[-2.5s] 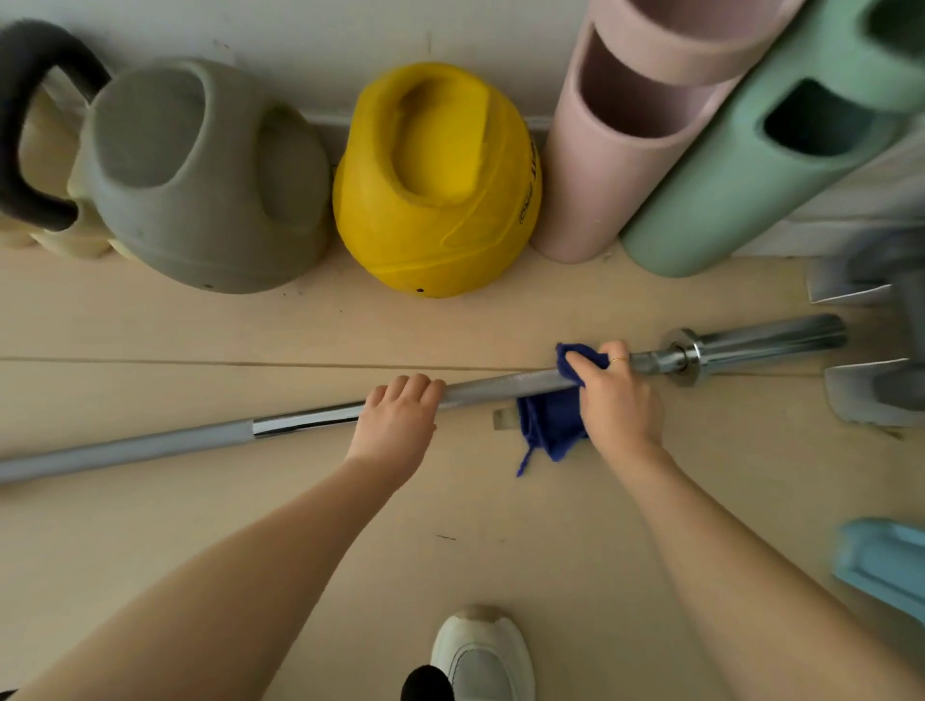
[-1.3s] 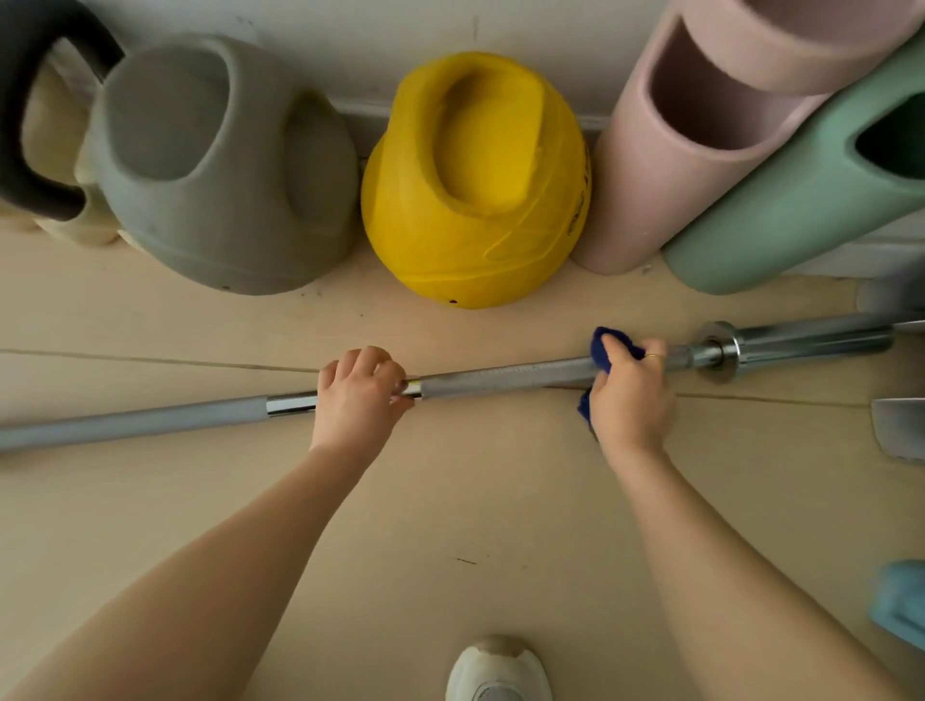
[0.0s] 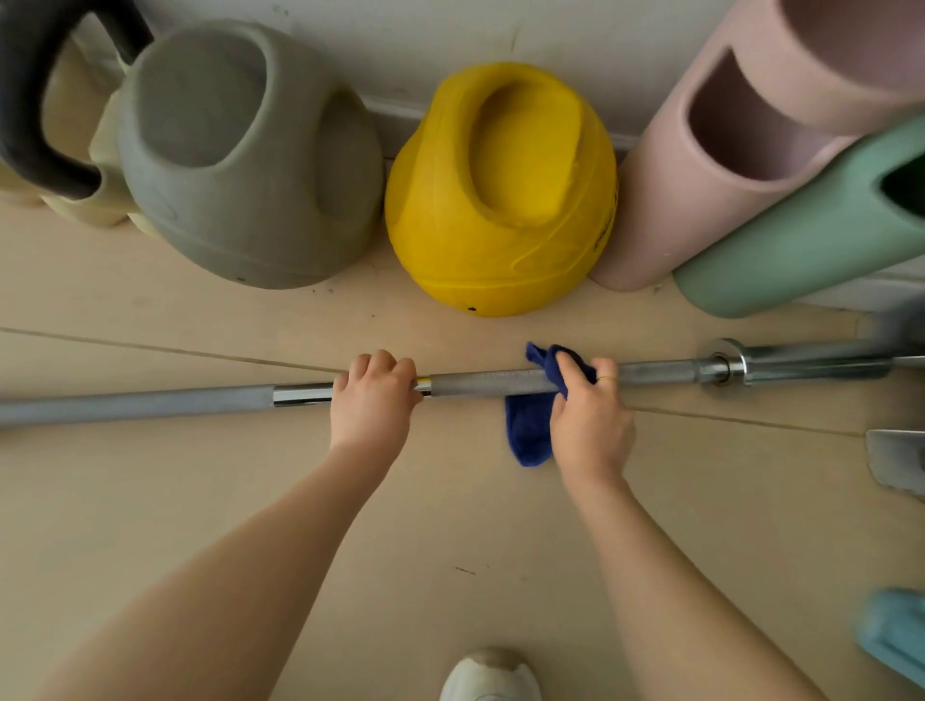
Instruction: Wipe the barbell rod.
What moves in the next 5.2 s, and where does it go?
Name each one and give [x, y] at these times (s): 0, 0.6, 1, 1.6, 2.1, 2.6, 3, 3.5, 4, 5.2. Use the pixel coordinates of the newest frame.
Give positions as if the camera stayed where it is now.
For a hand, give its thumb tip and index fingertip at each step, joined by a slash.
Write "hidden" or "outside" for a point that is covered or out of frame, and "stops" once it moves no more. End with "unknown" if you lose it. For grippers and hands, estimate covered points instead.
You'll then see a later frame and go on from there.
blue towel: [535, 409] [576, 416] [619, 393] [628, 384] [567, 343] [505, 358] [479, 401] [468, 396] [456, 473] [522, 457]
steel barbell rod: [353, 390] [354, 395] [356, 389] [358, 372] [358, 364] [353, 371] [352, 370] [353, 420] [353, 434] [361, 442]
left hand: [412, 384]/[401, 375] [438, 424]/[465, 381] [438, 423]/[462, 388] [444, 368]/[467, 343] [453, 353]/[473, 327] [415, 349]/[421, 328] [423, 354]/[429, 344] [436, 411]/[429, 379] [432, 426]/[426, 410] [494, 427]/[496, 397]
right hand: [563, 397]/[562, 356] [599, 408]/[592, 360] [633, 399]/[628, 352] [664, 368]/[660, 336] [555, 376]/[549, 336] [472, 390]/[476, 345] [509, 383]/[497, 347] [457, 418]/[454, 400] [460, 435]/[452, 419] [549, 421]/[544, 409]

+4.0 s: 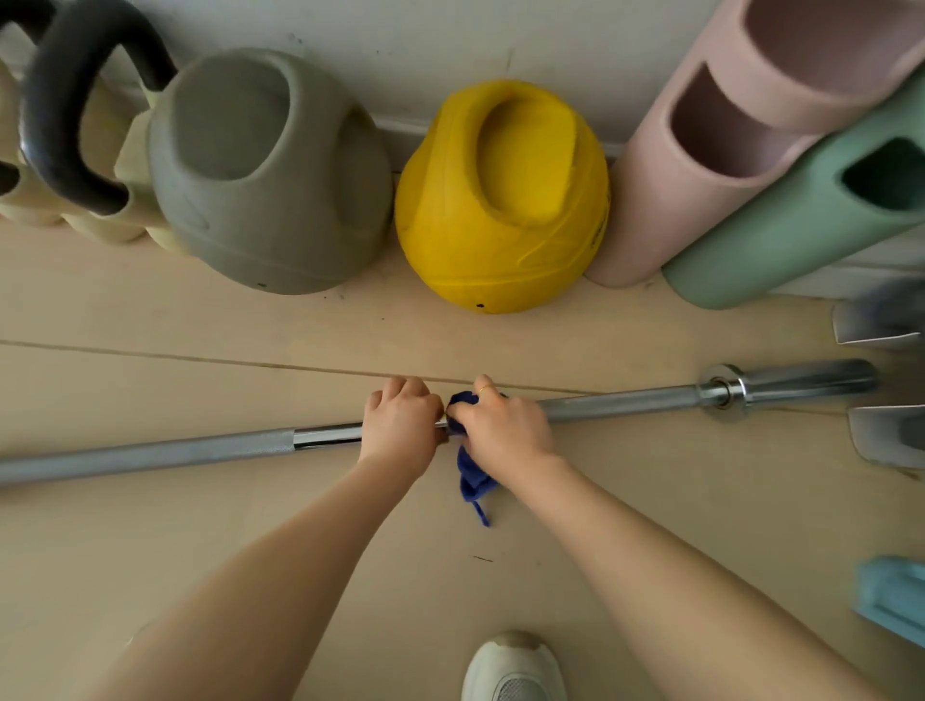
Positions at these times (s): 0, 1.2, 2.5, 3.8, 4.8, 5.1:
blue towel: [471, 463] [532, 445] [646, 431] [602, 451] [497, 513] [450, 482]
steel barbell rod: [370, 431] [380, 436] [384, 447] [383, 477] [372, 496] [373, 503]
left hand: [445, 420]/[438, 406] [504, 418]/[504, 391] [538, 418]/[558, 396] [522, 458]/[527, 419] [439, 481]/[436, 468] [439, 490]/[433, 471]
right hand: [473, 426]/[465, 411] [557, 410]/[551, 400] [682, 394]/[677, 392] [616, 439]/[613, 435] [519, 462]/[515, 451] [468, 492]/[471, 477]

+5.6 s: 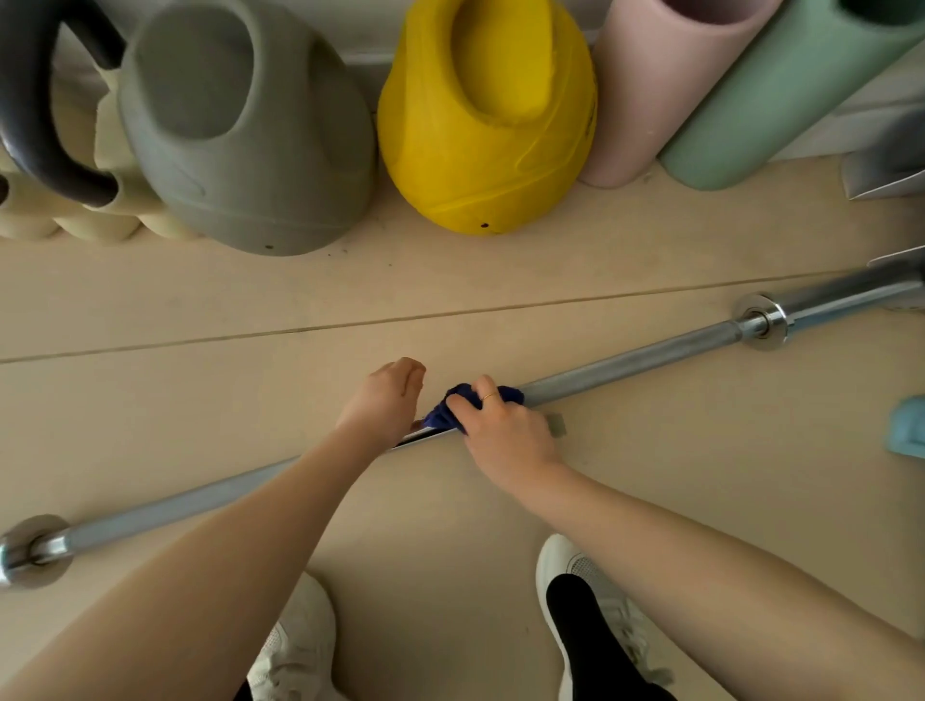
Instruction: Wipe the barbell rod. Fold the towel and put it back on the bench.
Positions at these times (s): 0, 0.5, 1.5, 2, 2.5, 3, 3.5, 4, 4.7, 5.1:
blue towel: [460, 405] [421, 425] [510, 383] [633, 403] [692, 396] [671, 393] [777, 374] [759, 388] [726, 364] [773, 362]
steel barbell rod: [405, 435] [415, 430] [407, 427] [405, 450] [400, 456] [408, 466] [474, 442] [503, 425] [406, 458] [402, 465]
left hand: [413, 368]/[421, 369] [400, 356]/[408, 348] [511, 406]/[496, 390] [514, 424]/[508, 399] [561, 402]/[549, 380] [595, 408]/[591, 394] [648, 396]/[649, 358] [692, 377]/[713, 340] [672, 370]/[697, 335] [675, 372]/[701, 334]
right hand: [484, 453]/[476, 424] [454, 466]/[444, 440] [523, 386]/[515, 384] [661, 359]/[641, 353] [717, 355]/[700, 351] [677, 383]/[663, 366] [810, 349]/[804, 318] [786, 395]/[798, 381] [727, 317]/[710, 315] [795, 338]/[783, 308]

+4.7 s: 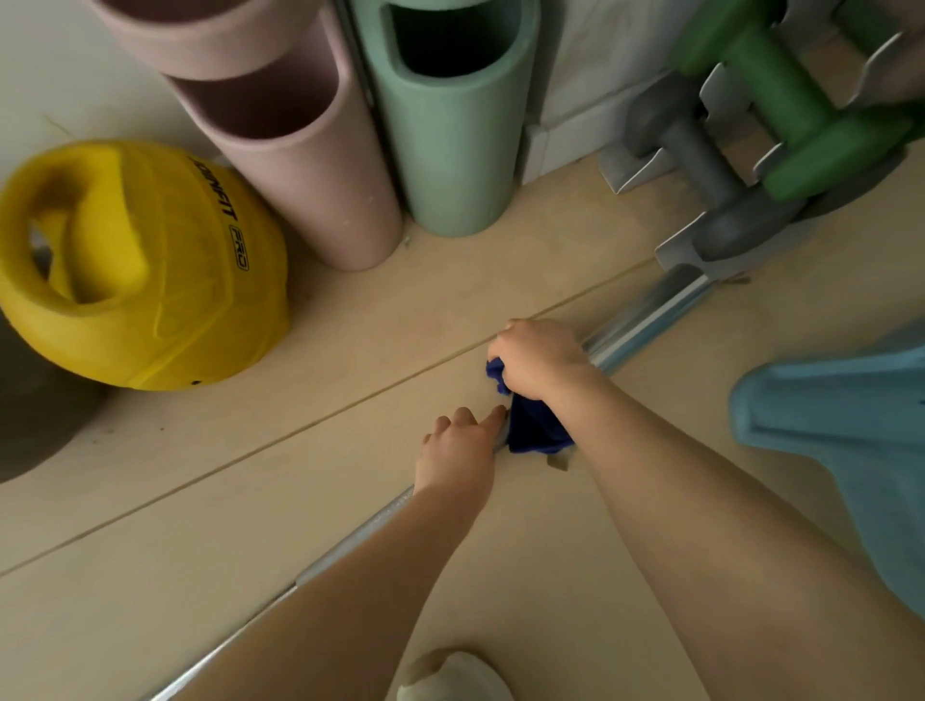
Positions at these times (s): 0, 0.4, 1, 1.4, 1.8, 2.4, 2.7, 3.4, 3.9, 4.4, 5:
blue towel: [532, 416] [549, 418] [447, 520] [273, 528] [223, 614] [391, 390] [541, 249] hidden hidden hidden hidden
steel barbell rod: [238, 633] [234, 644] [298, 566] stops
left hand: [478, 443]/[499, 393] [481, 445]/[500, 391] [411, 485]/[414, 424] [174, 435]/[211, 525] [110, 557]/[137, 485] [186, 282]/[315, 229] [335, 145]/[453, 143] unknown
right hand: [514, 369]/[504, 367] [561, 385]/[541, 356] [464, 482]/[426, 407] [397, 389]/[381, 397] [185, 494]/[214, 470] [523, 247]/[476, 243] [831, 27]/outside unknown

